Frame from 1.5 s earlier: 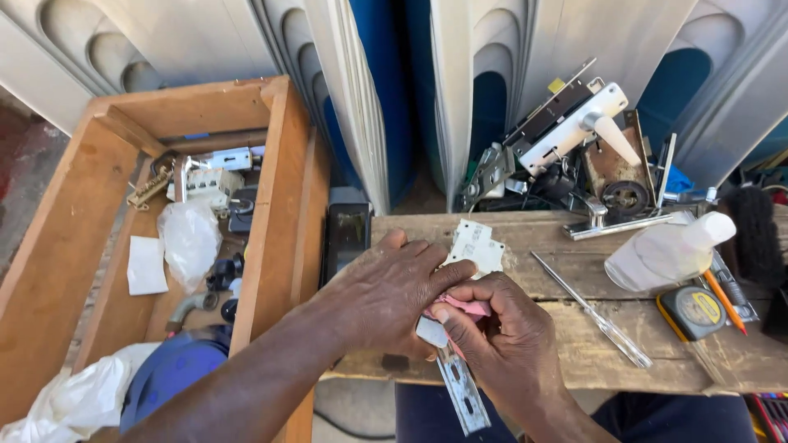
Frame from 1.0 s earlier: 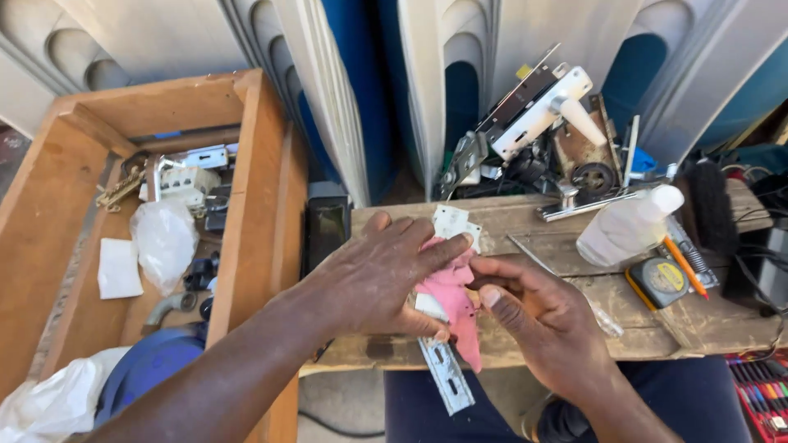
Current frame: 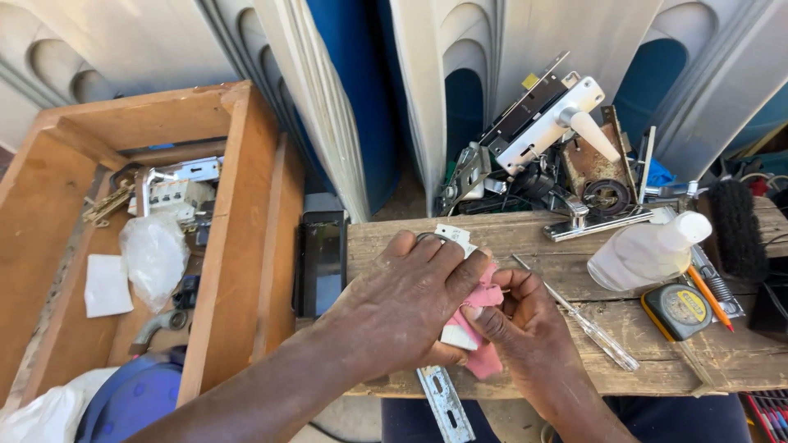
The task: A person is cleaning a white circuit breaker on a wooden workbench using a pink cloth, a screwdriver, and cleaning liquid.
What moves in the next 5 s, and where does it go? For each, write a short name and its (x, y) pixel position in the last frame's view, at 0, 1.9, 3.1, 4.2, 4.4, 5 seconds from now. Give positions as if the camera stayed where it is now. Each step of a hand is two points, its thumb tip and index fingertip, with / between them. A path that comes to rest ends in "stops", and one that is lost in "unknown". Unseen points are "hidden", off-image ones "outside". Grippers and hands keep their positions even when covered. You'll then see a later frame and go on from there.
pink cloth: (483, 317) (500, 249) (491, 144) (455, 170) (451, 168) (503, 233)
white circuit breaker: (457, 333) (483, 240) (477, 126) (443, 190) (438, 194) (479, 268)
left hand: (484, 376)/(476, 273) (466, 204)/(475, 167) (472, 88)/(478, 71) (448, 201)/(446, 125) (452, 215)/(447, 126) (485, 289)/(497, 206)
right hand: (477, 307)/(487, 284) (506, 278)/(523, 217) (491, 154)/(492, 139) (461, 172)/(467, 161) (450, 178)/(451, 168) (487, 258)/(493, 248)

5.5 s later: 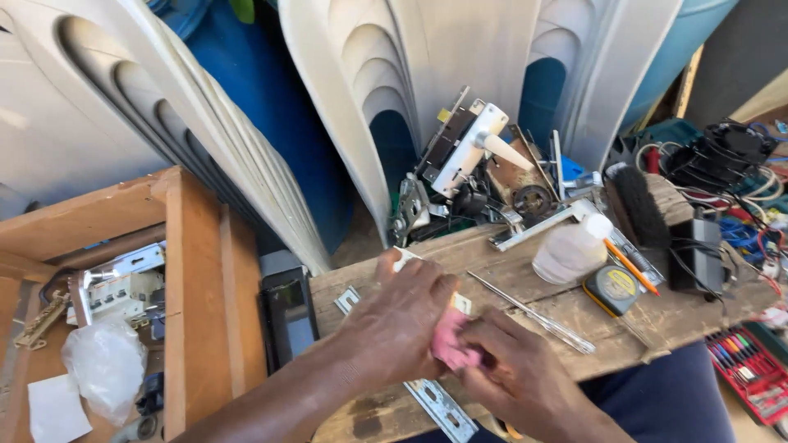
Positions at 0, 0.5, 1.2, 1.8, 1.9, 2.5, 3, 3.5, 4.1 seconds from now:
pink cloth: (453, 341) (472, 363) (484, 372) (482, 356) (480, 357) (504, 327) (484, 327) (500, 339) (475, 323)
white circuit breaker: (457, 308) (452, 313) (462, 317) (458, 324) (455, 324) (442, 271) (450, 284) (452, 284) (458, 280)
slim white circuit breaker with wire: (405, 258) (393, 262) (375, 268) (378, 275) (379, 276) (405, 330) (411, 341) (413, 345) (412, 331)
left hand: (453, 376)/(458, 283) (456, 377)/(453, 294) (458, 363)/(463, 274) (459, 377)/(462, 278) (462, 382)/(461, 287) (459, 328)/(443, 236) (457, 337)/(447, 250) (467, 332)/(452, 240) (464, 335)/(461, 244)
right hand: (467, 367)/(462, 356) (474, 357)/(465, 333) (487, 345)/(488, 337) (477, 349)/(469, 334) (478, 350)/(471, 342) (534, 297)/(531, 282) (492, 322)/(489, 301) (513, 312)/(510, 301) (493, 300)/(490, 288)

